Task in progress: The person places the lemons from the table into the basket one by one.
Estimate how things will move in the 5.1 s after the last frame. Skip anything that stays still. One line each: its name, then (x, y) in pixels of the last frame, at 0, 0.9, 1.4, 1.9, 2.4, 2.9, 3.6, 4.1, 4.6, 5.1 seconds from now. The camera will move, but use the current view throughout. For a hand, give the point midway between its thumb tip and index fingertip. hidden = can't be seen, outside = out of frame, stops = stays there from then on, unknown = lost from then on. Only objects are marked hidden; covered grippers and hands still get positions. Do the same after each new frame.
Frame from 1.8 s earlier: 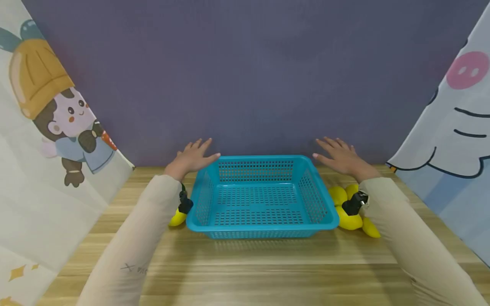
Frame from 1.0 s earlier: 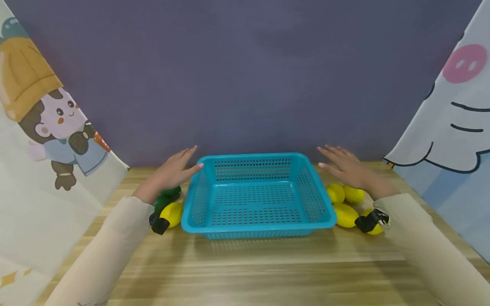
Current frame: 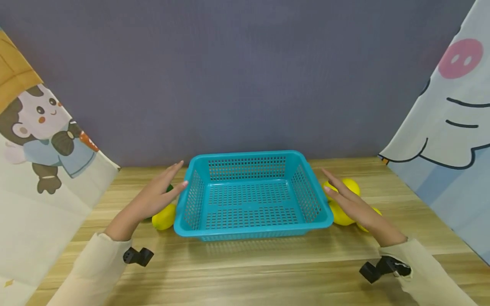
yellow lemon: (164, 218) (164, 218) (164, 218) (164, 218) (166, 214) (167, 215) (166, 213) (164, 207) (162, 191) (175, 176)
right hand: (327, 179) (323, 198) (322, 201) stops

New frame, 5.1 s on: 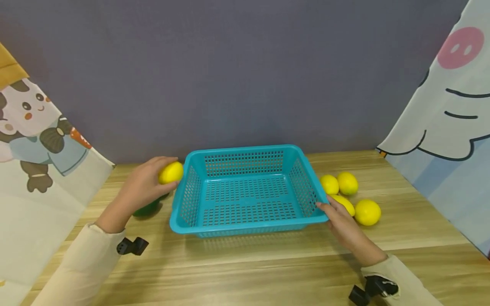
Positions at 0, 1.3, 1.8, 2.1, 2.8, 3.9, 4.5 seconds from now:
yellow lemon: (171, 173) (211, 154) (224, 155) (227, 160) (230, 173) (233, 181) (229, 183)
left hand: (177, 171) (218, 153) (230, 154) (235, 159) (238, 171) (243, 181) (239, 185)

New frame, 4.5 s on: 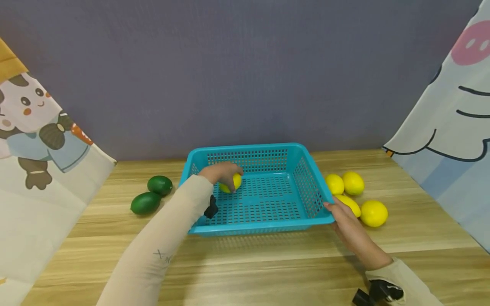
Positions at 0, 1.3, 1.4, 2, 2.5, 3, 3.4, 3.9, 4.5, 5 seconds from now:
left hand: (242, 183) (239, 170) (238, 169) (224, 156) (204, 159) (183, 166) (168, 175) (155, 181) (151, 190) (151, 194)

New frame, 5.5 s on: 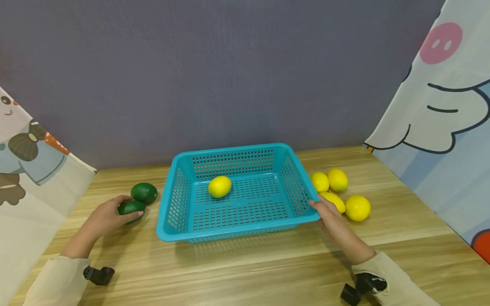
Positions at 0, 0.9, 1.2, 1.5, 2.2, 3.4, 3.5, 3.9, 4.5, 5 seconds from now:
dark green lemon: (132, 211) (130, 210) (129, 208) (128, 208) (131, 198) (147, 182) (150, 181) (165, 174) (197, 164) (215, 162)
left hand: (136, 207) (135, 209) (135, 208) (133, 208) (138, 197) (154, 183) (158, 182) (173, 174) (204, 165) (222, 165)

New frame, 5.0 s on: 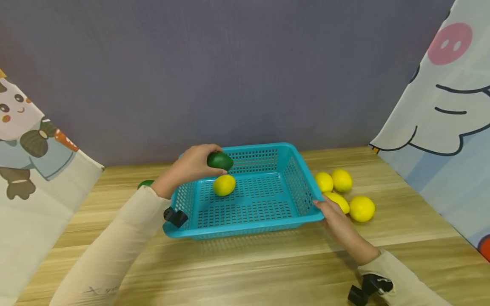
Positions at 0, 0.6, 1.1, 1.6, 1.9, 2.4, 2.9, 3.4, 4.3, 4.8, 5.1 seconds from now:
dark green lemon: (220, 162) (241, 175) (254, 193) (251, 205) (251, 206) (246, 211) stops
left hand: (227, 164) (248, 178) (259, 199) (258, 211) (258, 211) (260, 207) (258, 196) (245, 178) (200, 163) (174, 160) (165, 163)

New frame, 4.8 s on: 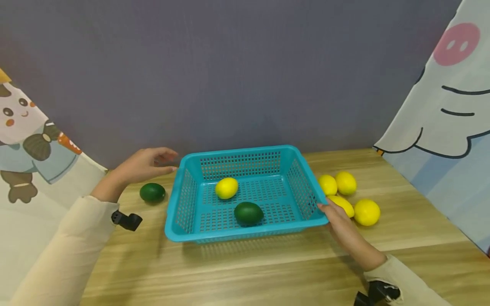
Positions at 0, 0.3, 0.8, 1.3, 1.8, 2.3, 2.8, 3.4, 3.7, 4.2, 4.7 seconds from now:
dark green lemon: (152, 193) (152, 193) (152, 193) (152, 193) (155, 192) (156, 192) (155, 191) (153, 180) (154, 177) (162, 174) (170, 177)
left hand: (176, 163) (167, 166) (160, 175) (161, 186) (161, 194) (160, 196) (160, 194) (158, 183) (160, 179) (171, 178) (178, 180)

